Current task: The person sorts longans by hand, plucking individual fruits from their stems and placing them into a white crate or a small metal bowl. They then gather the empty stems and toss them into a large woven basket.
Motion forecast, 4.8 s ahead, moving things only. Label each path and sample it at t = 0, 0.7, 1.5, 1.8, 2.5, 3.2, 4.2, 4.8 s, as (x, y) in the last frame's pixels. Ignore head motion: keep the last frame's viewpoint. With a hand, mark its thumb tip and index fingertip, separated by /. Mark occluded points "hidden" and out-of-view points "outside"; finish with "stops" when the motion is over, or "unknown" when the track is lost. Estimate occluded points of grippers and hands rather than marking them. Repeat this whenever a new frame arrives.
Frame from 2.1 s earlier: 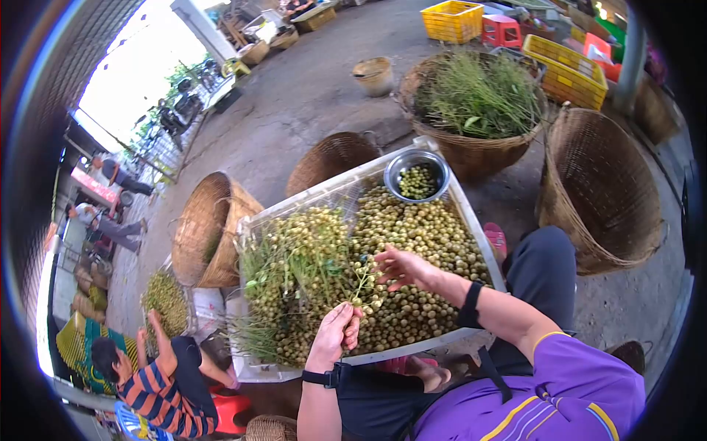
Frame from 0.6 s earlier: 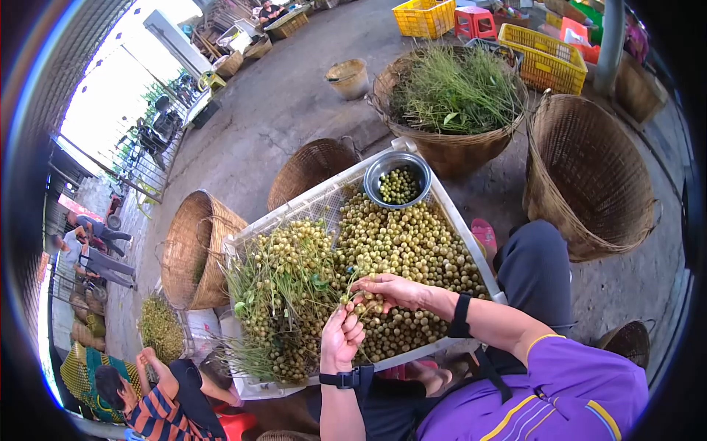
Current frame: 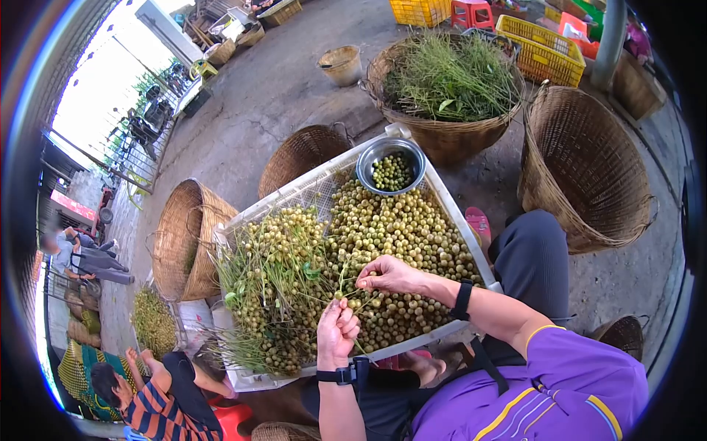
bunch of longan stems: (341, 293) (340, 290) (346, 286) (331, 286) (334, 293) (328, 300) (363, 320) (347, 317)
left hand: (335, 301)/(343, 306) (334, 299)/(340, 304) (340, 289)/(350, 295) (326, 294)/(334, 300) (333, 301)/(341, 300) (326, 305)/(337, 297) (357, 331)/(370, 329) (340, 325)/(349, 317)
right hand: (358, 284)/(359, 287) (378, 274)/(371, 286) (356, 292)/(353, 293) (372, 270)/(363, 274) (364, 296)/(357, 294) (369, 301)/(359, 307) (358, 286)/(357, 299) (361, 241)/(366, 246)

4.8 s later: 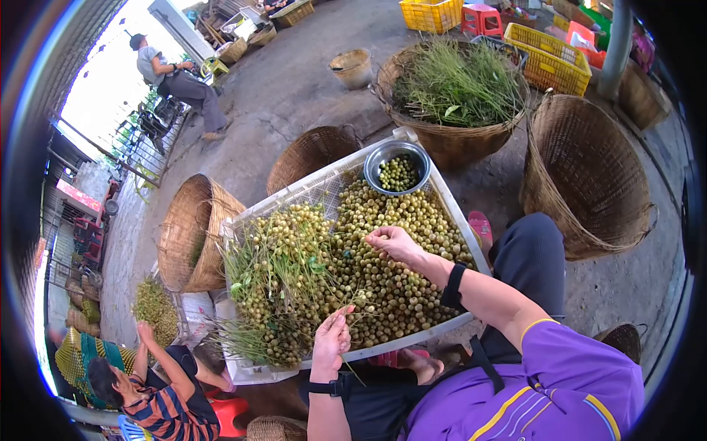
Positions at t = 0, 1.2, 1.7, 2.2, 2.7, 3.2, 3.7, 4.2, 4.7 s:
bunch of longan stems: (349, 309) (353, 310) (356, 318) (353, 325) (351, 334) (347, 341) (345, 335) stops
left hand: (342, 316)/(351, 309) (343, 317)/(354, 321) (349, 324)/(358, 329) (348, 331)/(356, 336) (347, 334)/(356, 339) (344, 338)/(353, 342) (347, 336)/(356, 341) stops
right hand: (366, 236)/(370, 242) (376, 288)/(366, 284) (367, 305)/(361, 305) (375, 304)/(368, 304) (373, 340)/(372, 338) (368, 337)/(366, 338) (348, 323)/(353, 319) (351, 313)/(354, 315) (357, 311)/(355, 311)

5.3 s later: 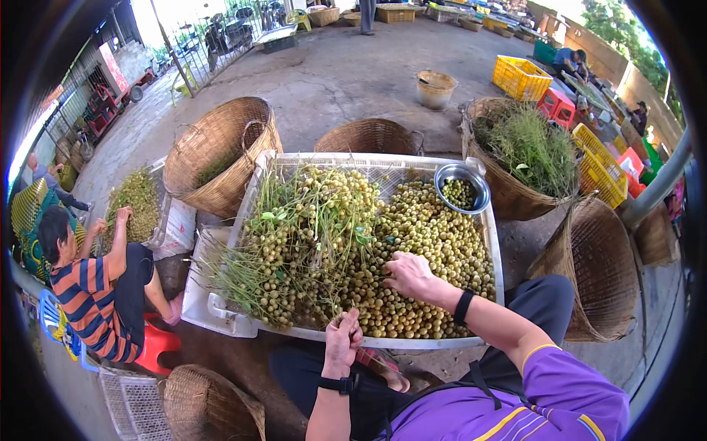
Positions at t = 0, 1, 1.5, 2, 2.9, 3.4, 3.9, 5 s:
bunch of longan stems: (342, 316) (333, 299) (336, 303) (337, 300) (359, 272) (362, 301) (443, 302) (399, 316)
thin longan sprig: hidden hidden hidden (353, 220) (382, 263) (377, 307) (434, 276) (418, 290)
left hand: (346, 309)/(348, 329) (327, 296)/(340, 303) (340, 302)/(343, 319) (338, 299)/(350, 316) (356, 256)/(365, 264) (349, 283)/(358, 273) (444, 294)/(459, 294) (405, 313)/(409, 323)
right hand: (387, 283)/(395, 274) (387, 297)/(386, 290) (354, 214)/(374, 205) (353, 222)/(362, 221) (392, 270)/(391, 268) (417, 244)/(417, 239) (440, 239)/(412, 241) (437, 260)/(425, 267)

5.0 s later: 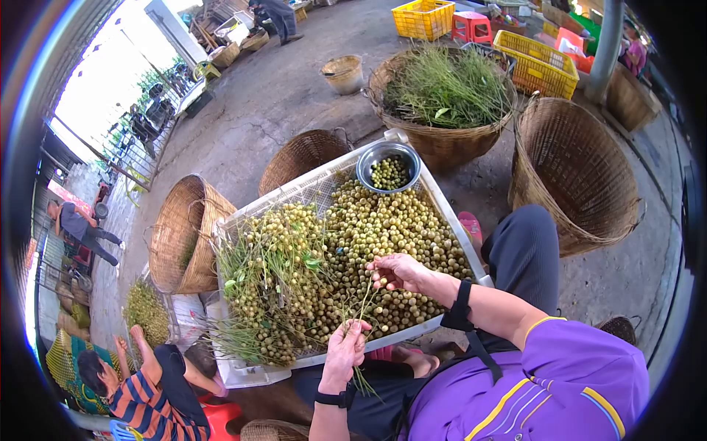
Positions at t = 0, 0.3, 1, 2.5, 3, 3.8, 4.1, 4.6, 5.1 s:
bunch of longan stems: (353, 327) (345, 329) (337, 346) (342, 337) (364, 326) (350, 320) (346, 315) (330, 309) (323, 303)
thin longan sprig: (366, 295) (360, 298) (345, 314) hidden hidden hidden hidden hidden hidden
left hand: (357, 323)/(366, 330) (346, 326)/(359, 330) (337, 334)/(348, 338) (335, 331)/(345, 331) (350, 312)/(366, 304) (352, 304)/(357, 302) (356, 304)/(361, 306) (325, 299)/(332, 300) (323, 290)/(329, 291)
right hand: (377, 257)/(369, 269) (374, 271)/(366, 279) (382, 286)/(371, 286) (385, 276)/(379, 275) (393, 289)/(400, 284) (375, 316)/(379, 310) (349, 305)/(352, 301) (362, 265)/(362, 264) (405, 180)/(410, 185)

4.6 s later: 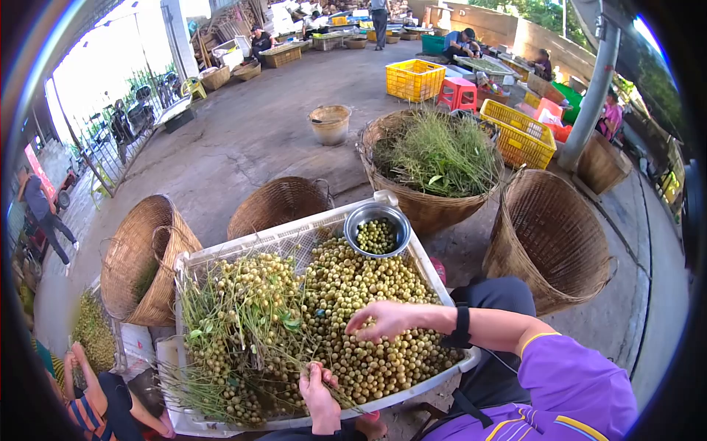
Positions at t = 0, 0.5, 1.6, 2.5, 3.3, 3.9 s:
small metal bowl: (377, 230) (375, 230) (285, 365) (303, 361) (328, 362) (333, 354)
left hand: (310, 364)/(317, 366) (310, 356)/(316, 357) (269, 396)/(265, 397) (289, 397)/(278, 385) (309, 397)/(297, 384) (314, 387)/(301, 376)
right hand: (358, 333)/(354, 331) (394, 244)/(397, 249) (395, 380)/(384, 359) (351, 288)/(357, 289) (338, 291)/(336, 285) (327, 274)/(327, 258)

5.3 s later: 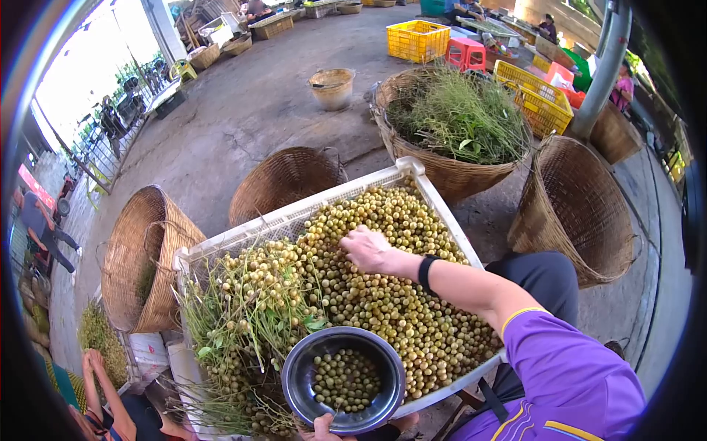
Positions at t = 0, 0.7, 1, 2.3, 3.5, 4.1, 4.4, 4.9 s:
small metal bowl: (342, 379) (346, 378) (354, 379) (376, 382) (376, 382) (389, 379) (400, 335) (403, 217)
bunch of longan stems: hidden hidden hidden (337, 424) (324, 422) (332, 407) (354, 429) (357, 408)
left hand: (330, 419)/(330, 414) (331, 418)/(333, 412) (337, 417)/(325, 405) (342, 419)/(346, 407) (318, 406)/(326, 404) (354, 403)/(337, 396) (359, 413)/(363, 410) (341, 395)/(357, 390)
right hand: (352, 254)/(352, 247) (379, 242)/(371, 232) (388, 247)/(380, 245) (382, 394)/(376, 395) (441, 413)/(436, 421) (426, 376)/(424, 381) (444, 325)/(444, 333) (428, 225)/(428, 236)

